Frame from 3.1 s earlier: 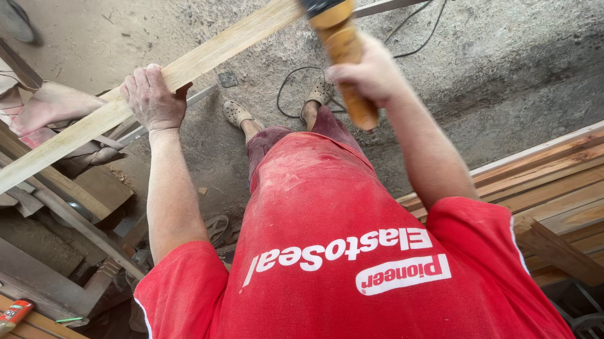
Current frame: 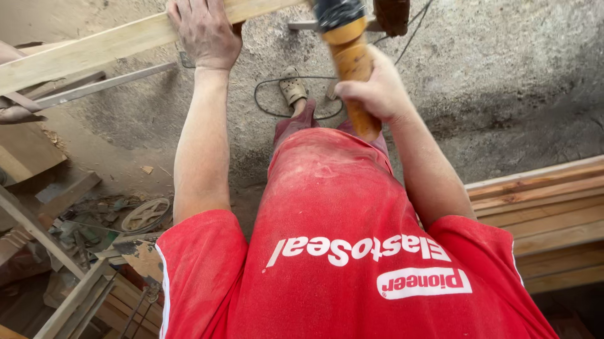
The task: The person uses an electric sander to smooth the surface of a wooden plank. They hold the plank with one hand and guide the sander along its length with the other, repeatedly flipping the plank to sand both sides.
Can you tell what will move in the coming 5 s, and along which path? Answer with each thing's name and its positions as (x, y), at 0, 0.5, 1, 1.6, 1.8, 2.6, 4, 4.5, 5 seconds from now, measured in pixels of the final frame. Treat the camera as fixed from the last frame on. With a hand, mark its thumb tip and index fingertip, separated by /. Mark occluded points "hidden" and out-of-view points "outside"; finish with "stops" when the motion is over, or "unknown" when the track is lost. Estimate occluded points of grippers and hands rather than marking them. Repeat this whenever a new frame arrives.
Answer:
yellow corded electric sander: (352, 58) (341, 53) (422, 38) (406, 28) (404, 23) (447, 24) outside (370, 53) (430, 35)
long pale wooden plank: hidden hidden (243, 6) outside outside outside outside (192, 40) (185, 39)
right hand: (341, 88)/(348, 55) (326, 78)/(334, 48) (402, 55)/(414, 31) (390, 51)/(397, 25) (388, 46)/(395, 19) (427, 42)/(433, 20) (573, 50)/(576, 28) (365, 84)/(369, 53) (406, 59)/(415, 37)

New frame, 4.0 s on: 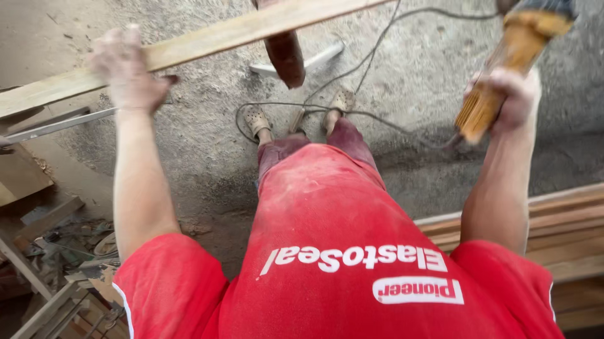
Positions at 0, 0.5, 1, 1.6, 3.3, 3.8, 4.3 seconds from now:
yellow corded electric sander: (513, 58) (316, 78) (364, 61) (341, 65) (280, 99) (285, 91) (296, 84)
long pale wooden plank: (217, 38) (161, 73) (154, 73) (157, 66) hidden hidden hidden
left hand: (174, 80)/(140, 34) (207, 53)/(197, 41) (216, 53)/(199, 40) (218, 51)/(198, 43) unknown
right hand: (486, 69)/(490, 50) (313, 105)/(316, 79) (345, 82)/(354, 63) (328, 87)/(335, 66) (278, 125)/(280, 101) (282, 123)/(286, 103) (297, 116)/(301, 93)

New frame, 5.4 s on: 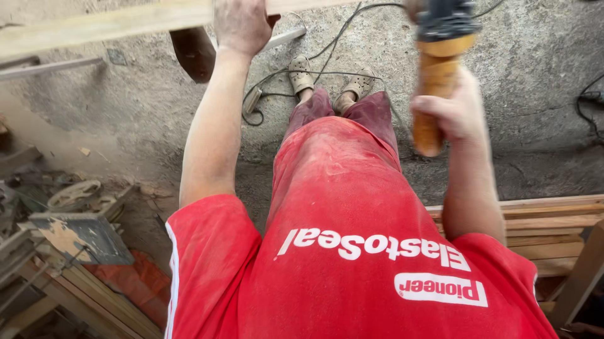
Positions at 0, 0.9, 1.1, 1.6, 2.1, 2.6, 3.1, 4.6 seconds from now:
yellow corded electric sander: (439, 73) (398, 53) (385, 54) (545, 64) (497, 54) (526, 51) outside outside
long pale wooden plank: hidden (169, 20) (177, 17) (187, 26) (196, 28) (243, 11) (267, 22) (283, 13)
right hand: (422, 99)/(427, 67) (382, 74)/(394, 47) (371, 80)/(382, 52) (522, 71)/(532, 52) (479, 78)/(487, 53) (512, 75)/(516, 50) outside outside

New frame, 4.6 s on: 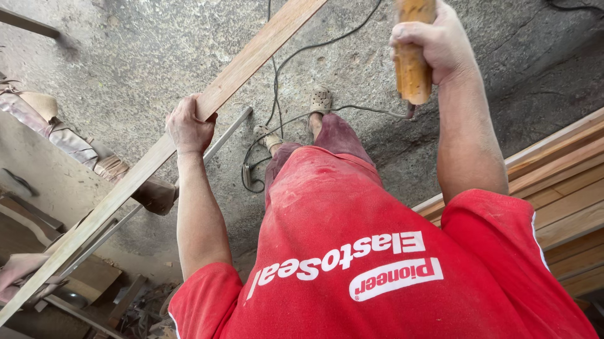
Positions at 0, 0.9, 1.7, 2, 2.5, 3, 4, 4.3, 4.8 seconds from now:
yellow corded electric sander: (415, 21) (335, 69) (296, 84) (357, 51) (320, 79) outside (385, 25) outside (297, 82)
long pale wooden plank: (132, 179) (109, 199) (111, 190) (116, 185) (137, 174) (138, 173) (149, 169) (147, 169) (123, 204)
left hand: (216, 113)/(200, 97) (209, 113)/(199, 100) (206, 109)/(195, 99) (212, 106)/(199, 101) (220, 108)/(203, 102) (220, 107)/(206, 103) (224, 110)/(207, 102) (220, 109)/(206, 104) (193, 150)/(165, 139)
right hand: (396, 38)/(401, 12) (326, 88)/(330, 70) (288, 108)/(293, 88) (342, 69)/(350, 52) (319, 104)/(320, 78) (401, 17)/outside (377, 48)/(378, 23) outside (297, 107)/(297, 85)

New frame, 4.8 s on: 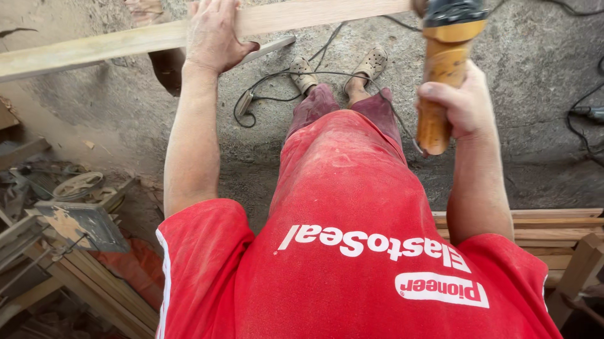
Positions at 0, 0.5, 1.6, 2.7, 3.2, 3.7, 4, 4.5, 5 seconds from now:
yellow corded electric sander: (446, 64) (347, 66) (447, 57) (492, 92) (422, 55) (503, 80) (555, 123) (519, 109) (479, 96)
long pale wooden plank: (137, 41) (123, 23) (116, 21) hidden (195, 77) (182, 87) (204, 71) (199, 100) (198, 95)
left hand: (254, 41)/(237, 4) (204, 19)/(204, 2) (201, 14)/(198, 4) unknown
right hand: (427, 88)/(436, 66) (333, 89)/(343, 62) (421, 75)/(432, 61) (476, 114)/(477, 91) (434, 68)/(423, 47) (508, 85)/(499, 52) (567, 128)/(558, 92) (490, 136)/(491, 101) (454, 128)/(465, 96)

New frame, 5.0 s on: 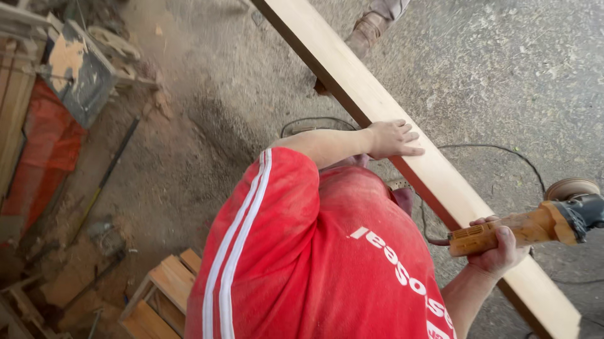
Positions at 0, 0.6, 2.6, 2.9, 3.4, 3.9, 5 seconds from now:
yellow corded electric sander: (530, 227) (547, 260) (516, 271) (511, 262) (481, 250) (505, 284) (449, 132)
long pale wooden plank: (335, 66) (350, 77) outside (340, 16) (332, 28) (334, 33) (385, 28)
left hand: (395, 154)/(423, 156) (410, 163)/(438, 136) (393, 45)/(403, 15) (368, 54)/(384, 41) (400, 85)/(410, 55) (426, 103)/(453, 65) (410, 199)/(421, 193)
right hand: (503, 235)/(514, 222) (520, 266)/(525, 246) (491, 271)/(497, 256) (488, 263)/(497, 248) (452, 260)/(463, 246) (483, 285)/(490, 266) (426, 153)/(429, 132)

